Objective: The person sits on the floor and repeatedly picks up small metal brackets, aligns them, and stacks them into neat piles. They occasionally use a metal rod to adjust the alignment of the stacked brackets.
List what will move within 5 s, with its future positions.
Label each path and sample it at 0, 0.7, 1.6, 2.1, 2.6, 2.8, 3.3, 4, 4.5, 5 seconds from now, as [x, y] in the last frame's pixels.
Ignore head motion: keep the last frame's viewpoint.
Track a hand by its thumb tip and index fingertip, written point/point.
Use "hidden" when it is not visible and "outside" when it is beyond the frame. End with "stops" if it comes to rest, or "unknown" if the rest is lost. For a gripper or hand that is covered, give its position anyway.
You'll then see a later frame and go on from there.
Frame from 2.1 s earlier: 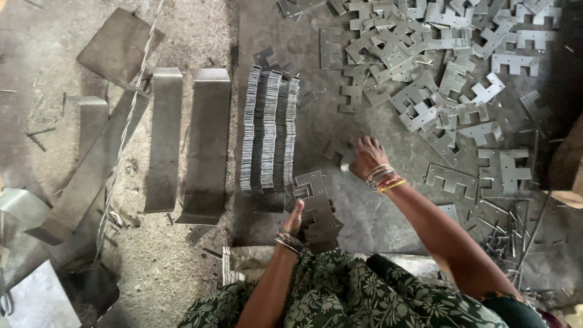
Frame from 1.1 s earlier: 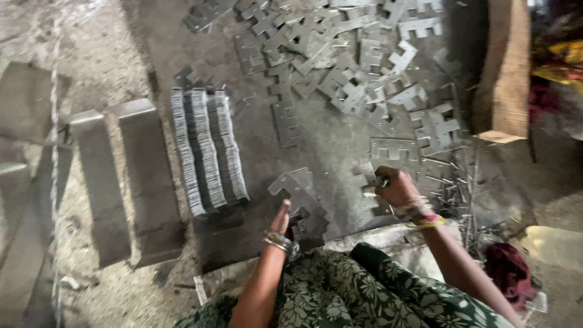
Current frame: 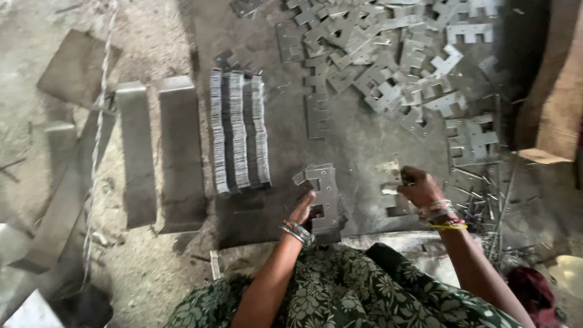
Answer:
bunch of E-shaped metal plates: [321, 196] [353, 195] [352, 192] [321, 193] [249, 199] [247, 197] [256, 196] stops
thick E-shaped metal plate: hidden hidden hidden hidden hidden hidden hidden [275, 167] [303, 179] [265, 184]
left hand: [315, 187]/[328, 188] [344, 205]/[349, 187] [342, 195]/[337, 164] [304, 208]/[310, 176] [239, 217]/[214, 174] [236, 217]/[214, 171] [249, 237]/[232, 197] [246, 211]/[245, 204] [252, 197]/[220, 186] [242, 189]/[229, 177]
right hand: [396, 187]/[401, 178] [351, 208]/[367, 178] [356, 209]/[371, 175] [342, 206]/[335, 184] [276, 202]/[256, 183] [278, 212]/[259, 178] [288, 181]/[274, 158] [296, 165]/[289, 157] [302, 188]/[302, 180] [276, 200]/[278, 175]

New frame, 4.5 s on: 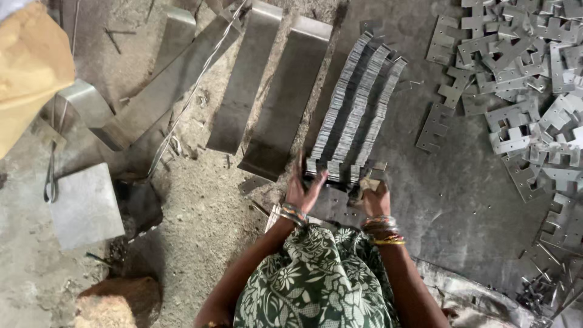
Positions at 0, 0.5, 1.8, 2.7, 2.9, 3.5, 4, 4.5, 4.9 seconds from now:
thick E-shaped metal plate: [370, 178] [344, 167] [336, 169] [338, 171] [407, 190] [374, 172] [383, 175] [383, 170] [352, 165]
left hand: [329, 174]/[300, 149] [319, 161]/[308, 144] [315, 162]/[308, 144] stops
right hand: [365, 186]/[367, 178] [348, 187]/[361, 165] [337, 183]/[344, 169] [341, 186]/[354, 170] [399, 183]/[402, 181] [366, 177]/[373, 175] [379, 178]/[382, 176] [377, 183]/[385, 173] [348, 181]/[361, 168]

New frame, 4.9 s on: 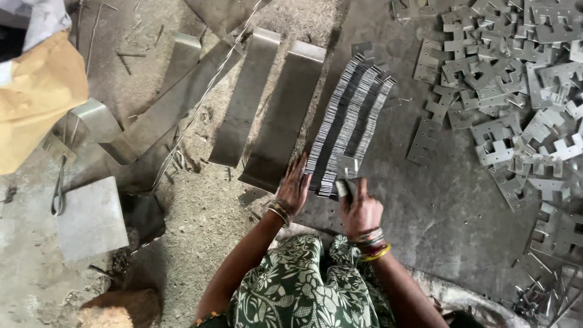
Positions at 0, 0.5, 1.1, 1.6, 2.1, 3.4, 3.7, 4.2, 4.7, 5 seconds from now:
wide bent metal strip: [284, 117] [284, 117] [283, 113] [330, 84] [337, 119] [333, 107] stops
V-shaped hooked metal rod: hidden hidden hidden hidden hidden outside outside [577, 295] [555, 290] [560, 324]
thick E-shaped metal plate: [347, 177] [326, 176] [399, 181] [398, 180] [400, 181] [404, 190] stops
left hand: [310, 176]/[303, 155] [308, 174]/[304, 152] [263, 194]/[274, 178] [313, 184]/[321, 186] [313, 201]/[326, 198] [342, 220]/[353, 204] [348, 219]/[361, 204] [341, 182]/[357, 181] [321, 145]/[335, 132] [321, 150]/[336, 133]
right hand: [344, 193]/[356, 180] [333, 196]/[342, 178] [400, 192]/[407, 190] [395, 196]/[401, 191] [396, 192]/[402, 191] [426, 291]/[414, 271] [430, 311]/[417, 285] outside [534, 309]/[545, 313] outside

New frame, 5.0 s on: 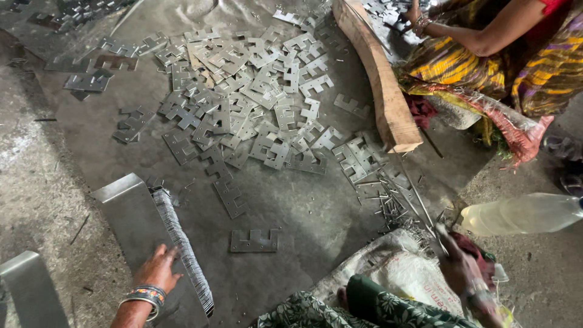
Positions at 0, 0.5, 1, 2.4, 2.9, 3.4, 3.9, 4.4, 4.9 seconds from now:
V-shaped hooked metal rod: [417, 205] [345, 167] [424, 229] [337, 71] [322, 127] [325, 55] [300, 106] [325, 155] [218, 158]
left hand: [180, 275]/[179, 249] [179, 279]/[177, 246] [180, 276]/[176, 250] [200, 246]/[177, 223] [190, 246]/[187, 234] [193, 251]/[186, 238] [212, 252]/[188, 228] [212, 262]/[183, 237] [216, 311]/[186, 286]
right hand: [439, 250]/[434, 230] [369, 211]/[366, 192] [441, 285]/[446, 266] [334, 100]/[347, 87] [330, 170]/[331, 148] [333, 73]/[326, 78] [317, 157]/[316, 139] [336, 180]/[338, 164] [245, 159]/[235, 152]

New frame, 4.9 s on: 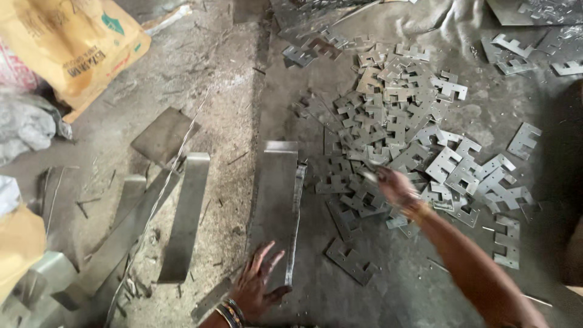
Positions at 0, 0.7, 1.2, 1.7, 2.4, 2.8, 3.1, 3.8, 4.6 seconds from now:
V-shaped hooked metal rod: [357, 166] [359, 180] [443, 233] [563, 243] [549, 268] [542, 279] [482, 218] [526, 221] [543, 236]
left hand: [288, 290]/[278, 252] [289, 305]/[283, 262] [295, 304]/[297, 259] [272, 303]/[285, 266] [309, 309]/[324, 280] [299, 314]/[315, 288] [307, 316]/[319, 291] [313, 315]/[329, 291] [349, 326]/[364, 305]
right hand: [380, 181]/[374, 169] [399, 211]/[392, 194] [518, 313]/[516, 284] [538, 291]/[562, 291] [506, 309]/[524, 290] outside [473, 282]/[485, 258] [543, 307]/[548, 280] outside

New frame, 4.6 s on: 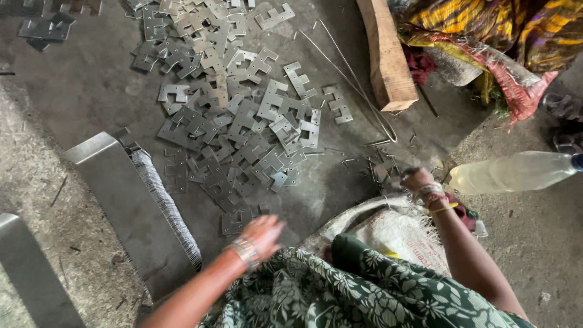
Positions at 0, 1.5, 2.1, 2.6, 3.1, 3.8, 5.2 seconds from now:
thick E-shaped metal plate: [242, 220] [242, 220] [242, 220] [242, 220] [245, 219] [259, 197] hidden
dark E-shaped metal plate: [386, 171] [363, 197] [397, 165] [360, 169] [371, 148] [292, 151] hidden
left hand: [279, 248]/[280, 225] [376, 281]/[371, 280] [327, 234]/[325, 219] [240, 225]/[237, 215] [252, 220]/[249, 200] [252, 185]/[249, 183] [245, 198]/[256, 196]
right hand: [392, 177]/[395, 171] [369, 196]/[374, 192] [405, 161]/[402, 152] [358, 164]/[353, 154] [379, 152]/[377, 143] [295, 151]/[293, 143] [327, 155]/[321, 146]

